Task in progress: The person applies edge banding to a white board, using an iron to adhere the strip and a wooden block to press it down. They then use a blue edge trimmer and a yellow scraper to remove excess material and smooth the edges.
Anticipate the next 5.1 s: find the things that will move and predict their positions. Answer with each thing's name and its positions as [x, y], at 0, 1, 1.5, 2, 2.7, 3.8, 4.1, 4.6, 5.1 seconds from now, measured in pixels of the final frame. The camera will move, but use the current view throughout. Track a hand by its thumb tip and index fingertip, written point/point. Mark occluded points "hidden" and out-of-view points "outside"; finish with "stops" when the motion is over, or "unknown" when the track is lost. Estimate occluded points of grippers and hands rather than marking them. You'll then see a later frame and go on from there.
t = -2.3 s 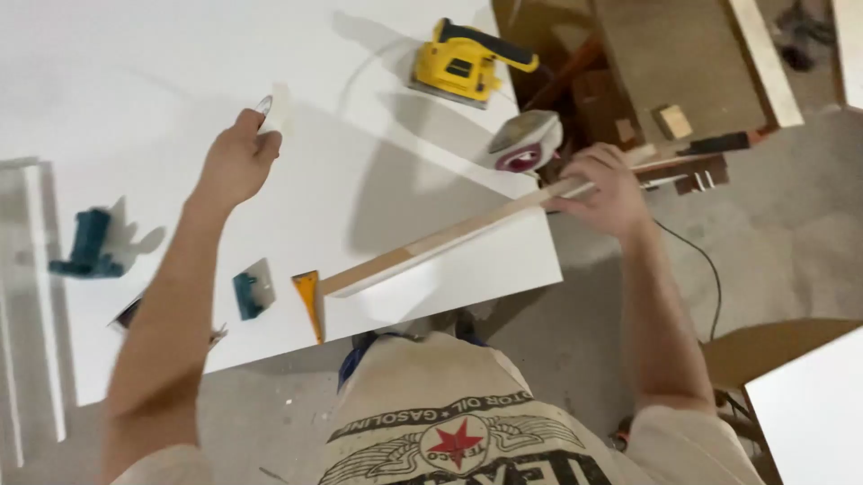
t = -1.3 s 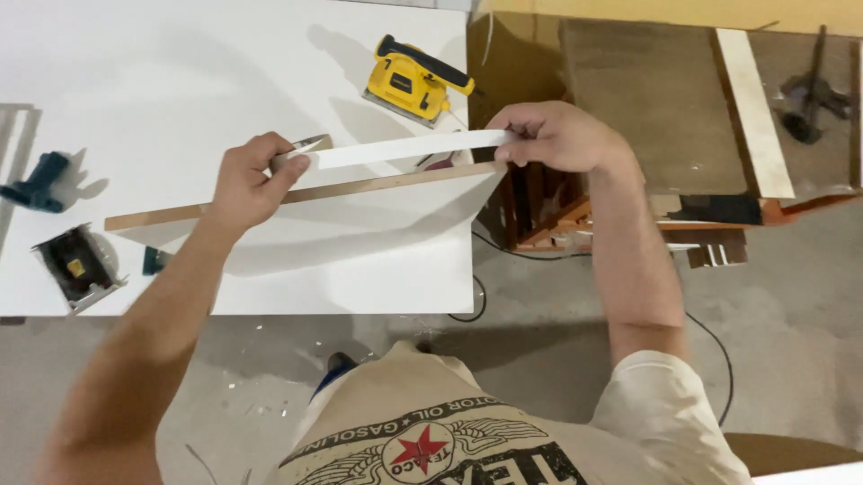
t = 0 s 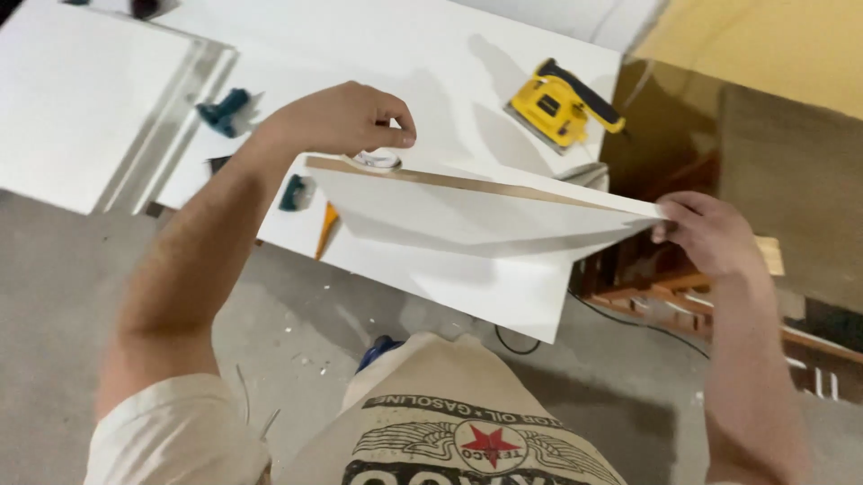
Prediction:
white board: [472, 220] [462, 219] [435, 219] [458, 222] [444, 215] [438, 207] [438, 200] [423, 173] [438, 196]
roll of white edge banding: [378, 158] [271, 171] [262, 177] [273, 177] [252, 170] [268, 166] [271, 165] [302, 140] [300, 141]
white edge banding strip: [519, 179] [478, 184] [449, 186] [476, 194] [446, 186] [444, 179] [441, 174] [433, 156] [448, 175]
left hand: [409, 138]/[404, 150] [307, 155]/[296, 166] [292, 161]/[289, 164] [308, 164]/[300, 170] [287, 158]/[285, 167] [292, 158]/[304, 157] [293, 153]/[305, 151] [314, 154]/[319, 145] [301, 171]/[304, 150]
right hand: [662, 203]/[654, 204] [667, 205]/[657, 203] [657, 209]/[652, 209] [553, 152]/[555, 149] [289, 163]/[297, 161] [301, 158]/[293, 156] [300, 157]/[297, 157] [299, 152]/[303, 147] [326, 134]/[323, 138]

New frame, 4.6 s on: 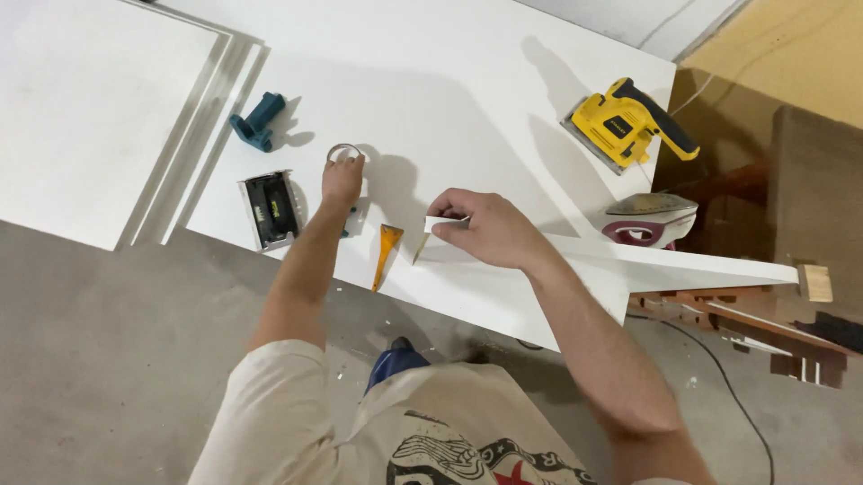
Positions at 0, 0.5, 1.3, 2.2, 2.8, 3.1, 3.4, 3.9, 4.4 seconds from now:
white board: [593, 267] [596, 284] [570, 290] [603, 298] [625, 291] [592, 289] [565, 285] [538, 279] [528, 280]
white edge banding strip: [607, 249] [611, 263] [585, 255] [623, 268] [640, 265] [608, 258] [582, 253] [551, 245] [540, 247]
purple and white clothes iron: [649, 221] [649, 221] [649, 221] [649, 221] [651, 218] [796, 254] outside outside outside
left hand: [357, 173]/[360, 162] [436, 251]/[446, 231] [403, 239]/[413, 225] [735, 301]/[742, 287] [726, 283]/[731, 286] [721, 281]/[723, 282] [727, 285]/[731, 283] [722, 286]/[733, 282] [688, 282]/[690, 277]
right hand: [438, 232]/[431, 219] [462, 207]/[450, 208] [784, 298]/[786, 289] [776, 298]/[789, 289] [654, 233]/[632, 231] [781, 259]/[791, 254] outside outside outside

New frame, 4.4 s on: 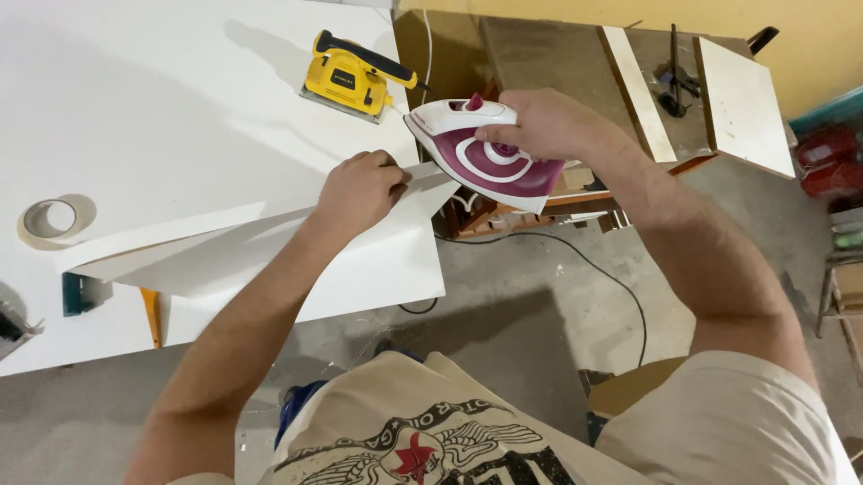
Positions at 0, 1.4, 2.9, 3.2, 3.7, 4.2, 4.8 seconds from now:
white board: [256, 251] [244, 259] [298, 239] [298, 236] [287, 232] [251, 249] [240, 271]
white edge banding strip: [249, 214] [266, 215] [239, 195] [228, 203] [283, 190] [207, 212] [105, 250]
purple and white clothes iron: [485, 151] [531, 165] [423, 144] [400, 151] [338, 173] [242, 200] [122, 237]
left hand: [402, 186]/[406, 181] [360, 210]/[357, 176] [329, 172]/[335, 174] [316, 183]/[319, 187] [251, 211]/[255, 211] [153, 237]/[159, 235] [85, 271]/[73, 260]
right hand: [480, 131]/[508, 134] [524, 159]/[543, 161] [407, 116]/[441, 123] [384, 126]/[427, 128] [313, 150]/[350, 114] [217, 179]/[275, 164] [92, 214]/[165, 192]

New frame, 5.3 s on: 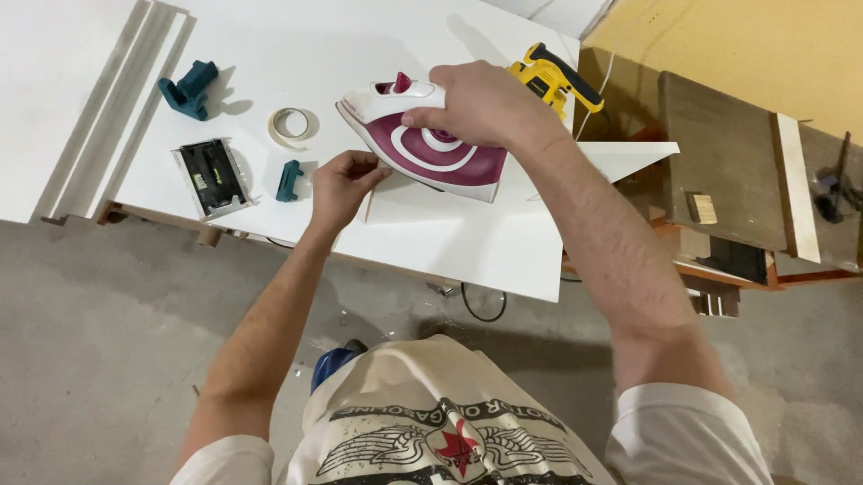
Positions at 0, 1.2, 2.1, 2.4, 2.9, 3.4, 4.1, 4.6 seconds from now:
white board: [485, 205] [479, 200] [503, 184] [499, 183] [508, 187] [494, 190] [493, 199] [488, 197]
white edge banding strip: [593, 148] [420, 152] [514, 149] [510, 149] [517, 151] [454, 147] [600, 146] [420, 153]
purple and white clothes iron: [426, 139] [516, 139] [717, 151] [742, 155] [700, 152] [561, 147] [422, 138] [532, 138]
left hand: [388, 171]/[378, 164] [379, 174]/[368, 169] [371, 171]/[354, 171] [369, 171]/[356, 174] [376, 173]/[360, 173] [386, 171]/[376, 166] [388, 169]/[381, 164] [381, 174]/[370, 172]
right hand: [405, 117]/[446, 117] [496, 122]/[531, 114] [705, 132]/[723, 138] [731, 135]/[750, 141] [680, 135]/[709, 141] [543, 127]/[576, 122] [399, 121]/[438, 114] [508, 123]/[544, 112]

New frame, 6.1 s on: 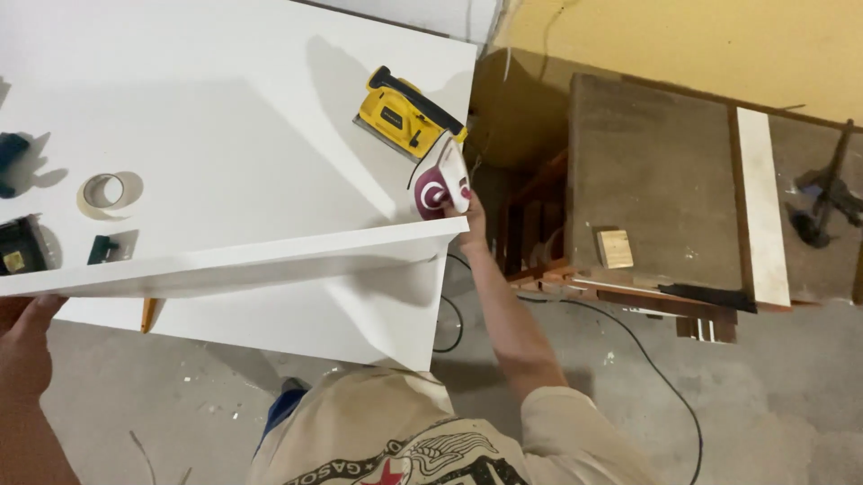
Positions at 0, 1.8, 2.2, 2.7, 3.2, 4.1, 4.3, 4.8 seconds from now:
white board: [243, 273] [240, 273] [218, 273] [121, 301] [123, 311] [190, 286] [210, 280] [240, 275]
white edge banding strip: [236, 255] [240, 256] [206, 254] [90, 268] [125, 264] [182, 259] [205, 256] [233, 249]
purple and white clothes iron: [440, 179] [402, 195] stops
small wooden block: [615, 249] [426, 224] [276, 248] [5, 295] outside [111, 282] [183, 270] [396, 255]
left hand: [58, 290]/[51, 275] [59, 291]/[61, 286] [74, 292]/[66, 280] [31, 296]/[25, 276] [29, 300]/[24, 280] [57, 296]/[45, 274] [63, 298]/[53, 289] unknown
right hand: [447, 202]/[455, 188] [431, 259]/[440, 209] [294, 279]/[301, 227] [67, 322]/[99, 259] outside [160, 308]/[173, 245] [218, 299]/[242, 244] [399, 283]/[417, 230]

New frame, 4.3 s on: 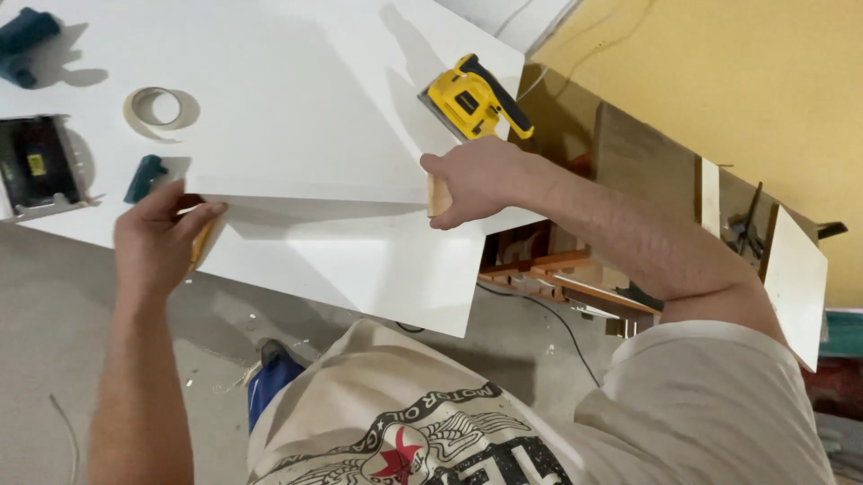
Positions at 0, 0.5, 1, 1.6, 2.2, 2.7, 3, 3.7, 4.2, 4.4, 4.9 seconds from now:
white board: [357, 216] [341, 219] [329, 221] [374, 213] [348, 224] [329, 227] [342, 228] [334, 210] [398, 217] [407, 226] [404, 205]
white edge banding strip: [357, 191] [340, 193] [328, 194] [371, 191] [339, 194] [312, 197] [341, 200] [333, 183] [398, 191] [419, 195] [420, 196]
small wooden block: [438, 194] [574, 212] [595, 206] [425, 192] [200, 197] [338, 216] [467, 220] [622, 214] [615, 237] [613, 245] [613, 245]
right hand: [434, 227]/[447, 183] [560, 238]/[567, 198] [584, 232]/[575, 191] [421, 231]/[416, 178] [214, 233]/[206, 167] [348, 239]/[337, 190] [465, 244]/[468, 201] [625, 230]/[604, 216] [653, 198]/[660, 182] [463, 223]/[484, 183] [403, 209]/[416, 190]

